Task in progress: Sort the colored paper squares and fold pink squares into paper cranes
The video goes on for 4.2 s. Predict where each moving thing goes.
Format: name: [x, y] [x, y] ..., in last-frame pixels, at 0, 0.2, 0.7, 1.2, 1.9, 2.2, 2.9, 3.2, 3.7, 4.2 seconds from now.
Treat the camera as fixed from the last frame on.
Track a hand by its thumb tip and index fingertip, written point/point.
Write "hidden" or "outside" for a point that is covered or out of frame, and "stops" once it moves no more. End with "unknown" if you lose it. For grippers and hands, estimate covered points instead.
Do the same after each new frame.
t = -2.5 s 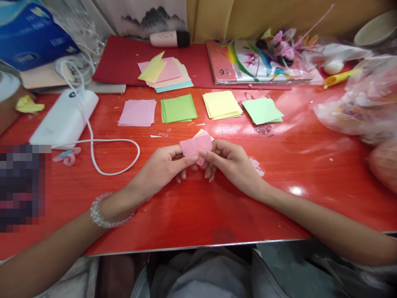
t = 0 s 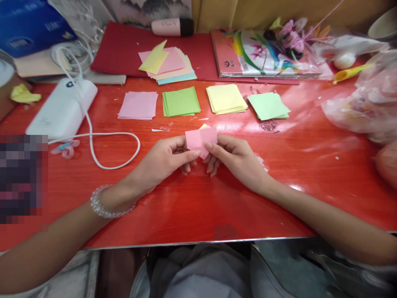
pink origami paper square: [201, 140] [201, 140] [200, 142] [198, 155] [202, 152] [201, 155] [202, 160] stops
left hand: [205, 153]/[203, 153] [206, 154]/[204, 153] [200, 150]/[197, 155] [198, 144]/[190, 155] [198, 144]/[193, 153] [199, 145]/[195, 154] [200, 152]/[196, 158] [200, 152]/[196, 158] [201, 152]/[196, 159] [203, 153]/[197, 160]
right hand: [205, 142]/[207, 158] [204, 143]/[207, 157] [204, 145]/[211, 159] [198, 160]/[208, 161] [215, 148]/[199, 140] [209, 149]/[200, 147] [200, 156]/[202, 161] [199, 158]/[202, 162] [199, 162]/[205, 164] [199, 161]/[206, 164]

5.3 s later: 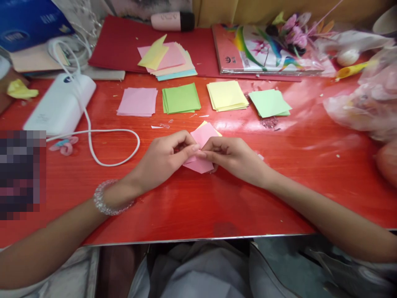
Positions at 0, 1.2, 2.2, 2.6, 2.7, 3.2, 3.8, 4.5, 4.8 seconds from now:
pink origami paper square: [199, 160] [199, 140] [200, 149] [202, 150] [202, 151] [201, 155] [196, 163] stops
left hand: [199, 145]/[193, 155] [206, 151]/[201, 155] [199, 143]/[196, 140] [193, 139]/[198, 140] [195, 136]/[200, 143] [201, 145]/[202, 151] [203, 149]/[202, 148] [198, 151]/[200, 152] [197, 152]/[200, 150]
right hand: [199, 155]/[206, 162] [205, 141]/[206, 151] [207, 142]/[202, 140] [211, 141]/[204, 142] [211, 142]/[204, 144] [206, 137]/[207, 150] [198, 156]/[200, 169] [197, 154]/[202, 165] [197, 155]/[203, 165]

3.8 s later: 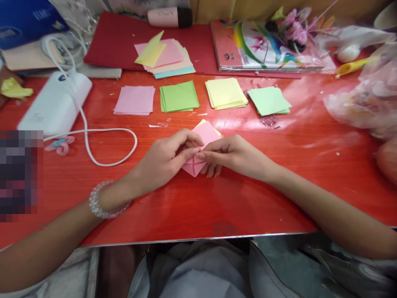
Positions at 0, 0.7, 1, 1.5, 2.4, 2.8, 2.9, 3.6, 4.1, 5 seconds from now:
pink origami paper square: [194, 162] [194, 159] [195, 159] [194, 159] [197, 150] [198, 144] [199, 143] [199, 143] [196, 143] [196, 148]
left hand: [201, 148]/[201, 147] [197, 150]/[198, 151] [195, 151]/[198, 149] [197, 146]/[192, 154] [204, 148]/[197, 152] [202, 146]/[198, 150] [200, 146]/[197, 147] [188, 138]/[198, 138] [195, 141]/[194, 128] [195, 141]/[193, 146]
right hand: [196, 155]/[198, 168] [196, 153]/[201, 164] [196, 154]/[202, 164] [196, 155]/[204, 166] [200, 148]/[200, 154] [201, 142]/[204, 150] [201, 143]/[202, 147] [209, 139]/[205, 137] [198, 152]/[200, 153] [202, 140]/[207, 155]

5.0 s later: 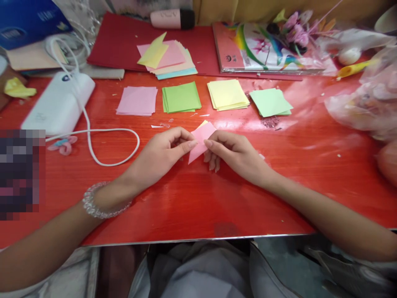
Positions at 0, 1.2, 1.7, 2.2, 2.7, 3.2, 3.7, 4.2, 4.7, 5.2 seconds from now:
pink origami paper square: [198, 148] [200, 143] [200, 149] [195, 155] [198, 147] [202, 139] [203, 138] [203, 140] stops
left hand: [197, 142]/[195, 147] [206, 149]/[197, 151] [205, 149]/[196, 150] [204, 148]/[194, 153] [205, 148]/[196, 148] [197, 139]/[200, 133] [196, 142]/[202, 131] [194, 142]/[199, 141] [199, 141]/[199, 135] [200, 141]/[197, 136]
right hand: [205, 141]/[209, 155] [205, 146]/[205, 146] [204, 151]/[203, 154] [200, 157]/[201, 159] [202, 150]/[204, 153] [207, 140]/[208, 137] [211, 138]/[207, 130] [208, 141]/[209, 139] [206, 141]/[209, 143] [206, 143]/[207, 137]

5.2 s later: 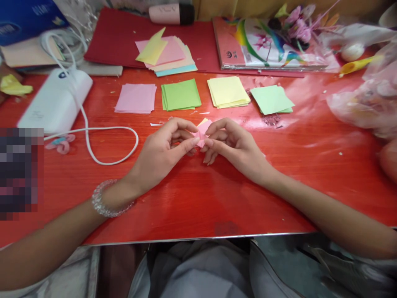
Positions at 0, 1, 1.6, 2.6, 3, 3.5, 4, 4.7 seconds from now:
pink origami paper square: [200, 139] [200, 142] [200, 140] [199, 147] [197, 151] [197, 142] [198, 148] [195, 156]
left hand: [200, 140]/[197, 134] [200, 143]/[198, 136] [199, 141]/[197, 134] [203, 149]/[199, 154] [205, 155]/[200, 159] [206, 145]/[202, 145] [207, 144]/[197, 152] [206, 143]/[197, 161]
right hand: [206, 141]/[207, 135] [201, 143]/[201, 151] [203, 140]/[204, 150] [203, 148]/[203, 149] [200, 151]/[205, 151] [198, 153]/[207, 157] [198, 154]/[203, 163] [197, 162]/[208, 171]

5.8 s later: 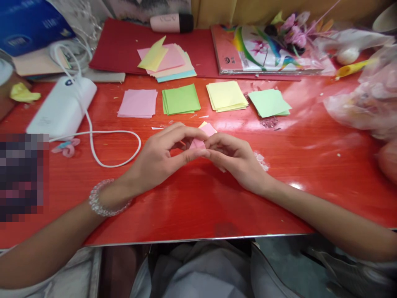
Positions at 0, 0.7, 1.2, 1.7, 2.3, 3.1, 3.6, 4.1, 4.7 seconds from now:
left hand: [206, 151]/[208, 139] [198, 154]/[207, 145] [200, 152]/[200, 150] [204, 162]/[216, 143] [203, 149]/[201, 145] [205, 149]/[193, 151] [205, 152]/[195, 156] [202, 146]/[193, 153] [200, 148]/[195, 150]
right hand: [203, 152]/[207, 155] [207, 153]/[207, 153] [206, 157]/[206, 158] [205, 153]/[203, 155] [206, 145]/[202, 146] [197, 160]/[200, 161] [198, 162]/[202, 167] [200, 154]/[206, 162] [198, 159]/[205, 166]

